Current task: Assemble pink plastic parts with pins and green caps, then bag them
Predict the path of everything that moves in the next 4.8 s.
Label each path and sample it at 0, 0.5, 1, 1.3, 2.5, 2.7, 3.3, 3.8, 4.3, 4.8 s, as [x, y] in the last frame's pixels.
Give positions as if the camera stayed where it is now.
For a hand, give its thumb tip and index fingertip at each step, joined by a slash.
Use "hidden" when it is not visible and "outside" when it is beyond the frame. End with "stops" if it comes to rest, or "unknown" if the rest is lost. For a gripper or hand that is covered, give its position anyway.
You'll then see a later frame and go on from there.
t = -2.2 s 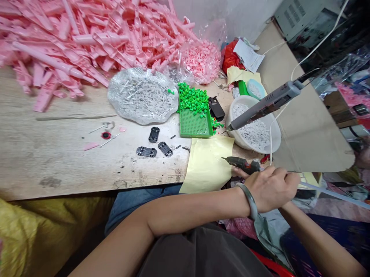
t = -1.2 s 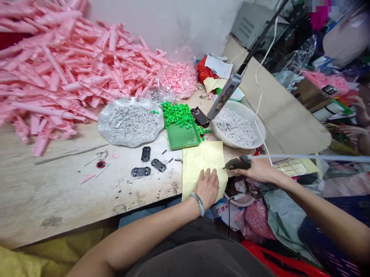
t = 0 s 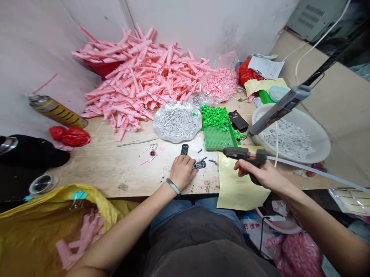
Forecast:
hot glue gun: [249, 156] [219, 166] [217, 166] [218, 165] [218, 166] [218, 166] [219, 166] [220, 166] [223, 167] [223, 167]
left hand: [196, 169]/[195, 163] [200, 170]/[199, 163] [200, 170]/[199, 163] [200, 170]/[199, 163] [200, 164]/[198, 159] [199, 151]/[197, 150] [199, 164]/[198, 165] [201, 165]/[199, 167] [202, 165]/[201, 165] [201, 169]/[202, 168]
right hand: [238, 162]/[237, 169] [214, 171]/[220, 172] [213, 170]/[218, 171] [213, 170]/[218, 171] [214, 171]/[220, 173] [213, 171]/[220, 173] [215, 171]/[219, 172] [216, 172]/[220, 173] [219, 172]/[224, 175] [219, 174]/[225, 176]

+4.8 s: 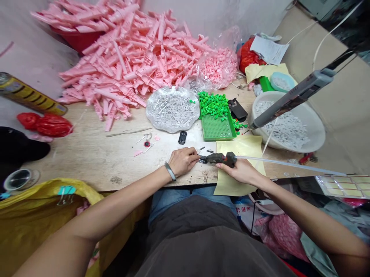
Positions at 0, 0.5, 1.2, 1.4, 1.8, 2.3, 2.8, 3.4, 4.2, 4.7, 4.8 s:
hot glue gun: [222, 158] [224, 161] [220, 156] [218, 156] [217, 155] [218, 155] [216, 155] [217, 157] [214, 156] [216, 153] [222, 151]
right hand: [218, 165]/[223, 167] [220, 165]/[224, 168] [215, 161]/[221, 163] [213, 160]/[220, 161] [212, 161]/[219, 163] [213, 160]/[221, 160] [211, 160]/[221, 161] [212, 163]/[222, 164] [209, 162]/[218, 162] [212, 161]/[221, 162] [215, 159]/[225, 165]

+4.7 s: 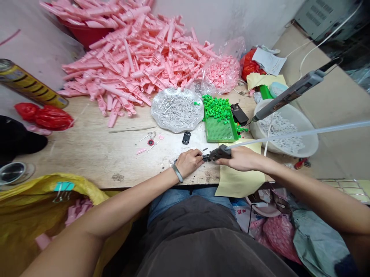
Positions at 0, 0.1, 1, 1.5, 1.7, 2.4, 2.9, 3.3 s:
hot glue gun: [220, 153] [226, 151] [253, 146] [243, 139] [247, 140] [239, 141] [222, 159] [219, 159]
black toy car chassis: [205, 158] [205, 157] [197, 149] [161, 139] stops
black toy car chassis: [186, 138] [186, 138] [186, 138] [186, 138] [187, 139] hidden hidden [174, 163]
black toy car chassis: hidden hidden [185, 161] [185, 161] [185, 161] [185, 161] [201, 157] [200, 157]
left hand: [204, 161]/[201, 161] [203, 161]/[201, 160] [191, 152]/[190, 146] [183, 142]/[178, 137] [188, 146]/[187, 140] [199, 150]/[199, 147] [201, 164]/[201, 157] [201, 163]/[201, 156]
right hand: [217, 161]/[225, 162] [219, 158]/[229, 165] [253, 145]/[250, 158] [237, 142]/[231, 147] [239, 143]/[233, 148] [233, 145]/[230, 151] [219, 164]/[222, 165] [216, 164]/[221, 166]

